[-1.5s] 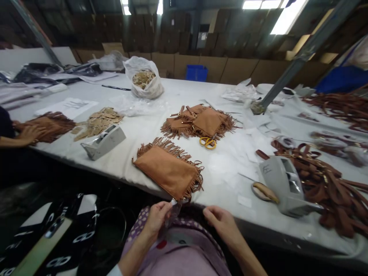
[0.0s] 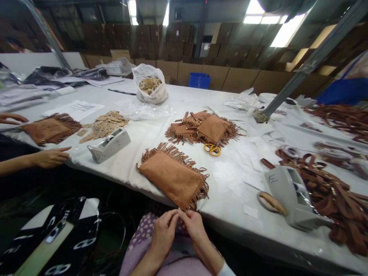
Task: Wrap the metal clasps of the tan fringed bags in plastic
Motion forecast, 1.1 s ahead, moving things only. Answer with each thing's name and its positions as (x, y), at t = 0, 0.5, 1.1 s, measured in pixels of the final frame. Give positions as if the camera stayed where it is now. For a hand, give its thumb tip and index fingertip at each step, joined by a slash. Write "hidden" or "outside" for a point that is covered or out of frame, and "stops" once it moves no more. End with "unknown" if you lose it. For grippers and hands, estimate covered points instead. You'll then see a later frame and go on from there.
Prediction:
right hand: (178, 208)/(182, 219) (187, 211)/(188, 223) (184, 210)/(183, 198)

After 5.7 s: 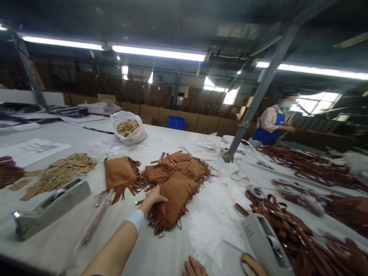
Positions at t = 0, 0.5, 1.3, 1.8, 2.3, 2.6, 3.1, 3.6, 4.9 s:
tan fringed bag: (174, 196) (176, 170) (165, 195) (144, 215) (141, 221) (140, 223) (142, 222) (142, 215) (143, 214)
left hand: (168, 197)/(163, 187) (171, 155)/(172, 157) (157, 187)/(157, 180) (142, 223)/(140, 215) outside/(147, 259) outside (171, 250)/(171, 257) (159, 240)/(161, 242) (159, 237)/(159, 242)

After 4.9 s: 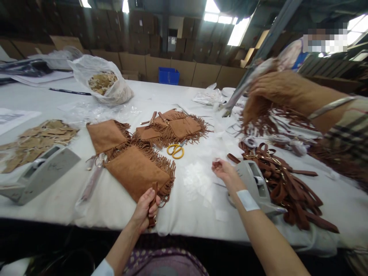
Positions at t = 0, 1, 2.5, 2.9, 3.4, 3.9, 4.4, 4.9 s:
tan fringed bag: (138, 173) (132, 183) (133, 181) (132, 182) (130, 181) (134, 183) stops
clear plastic sleeve: (218, 163) (163, 236) (166, 205) (180, 194) (158, 196) outside (109, 274) (113, 275)
left hand: (156, 190)/(157, 192) (162, 217)/(165, 215) (160, 210)/(156, 194) (154, 224)/(159, 220) (152, 222)/(150, 205) (128, 232)/(138, 245) (117, 264)/(121, 259) (129, 244)/(134, 242)
right hand: (209, 157)/(208, 162) (157, 244)/(168, 247) (158, 206)/(161, 215) (164, 201)/(164, 195) (145, 218)/(147, 213) (142, 239)/(137, 236) (139, 222)/(138, 227) (134, 221)/(136, 232)

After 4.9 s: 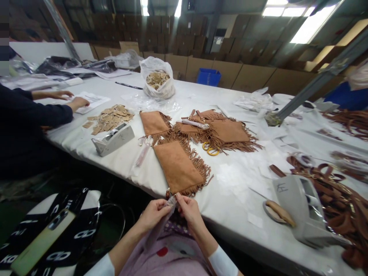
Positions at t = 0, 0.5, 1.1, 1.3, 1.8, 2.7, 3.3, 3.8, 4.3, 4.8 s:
clear plastic sleeve: (159, 224) (161, 218) (162, 226) (160, 227) (153, 230) (156, 219) (153, 223) (162, 208) (159, 211) (167, 200)
left hand: (173, 208)/(173, 209) (174, 197)/(174, 201) (169, 200)/(170, 205) (169, 204)/(172, 213) (163, 204)/(164, 208) (158, 205)/(162, 210) (159, 205)/(163, 206) (161, 207)/(166, 198) (154, 225)/(158, 211) (173, 195)/(175, 199)
right hand: (177, 193)/(176, 203) (179, 192)/(177, 200) (171, 195)/(173, 202) (171, 193)/(173, 202) (168, 196)/(168, 204) (163, 191)/(162, 197) (161, 198)/(162, 204) (165, 193)/(165, 202) (164, 188)/(168, 197) (171, 187)/(173, 194)

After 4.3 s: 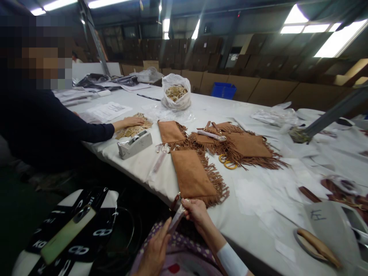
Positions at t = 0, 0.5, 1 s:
clear plastic sleeve: (175, 222) (184, 211) (185, 217)
left hand: (169, 236)/(173, 221) (190, 206)/(191, 211) (192, 214)/(192, 217)
right hand: (181, 198)/(184, 207) (188, 198)/(190, 206) (191, 197)/(189, 201)

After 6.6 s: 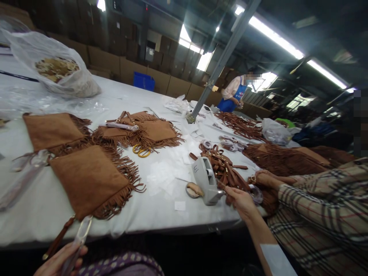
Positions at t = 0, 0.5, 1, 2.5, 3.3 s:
tan fringed bag: hidden (87, 179) (84, 177) (81, 180) (79, 184)
clear plastic sleeve: hidden (68, 257) (63, 266) outside outside

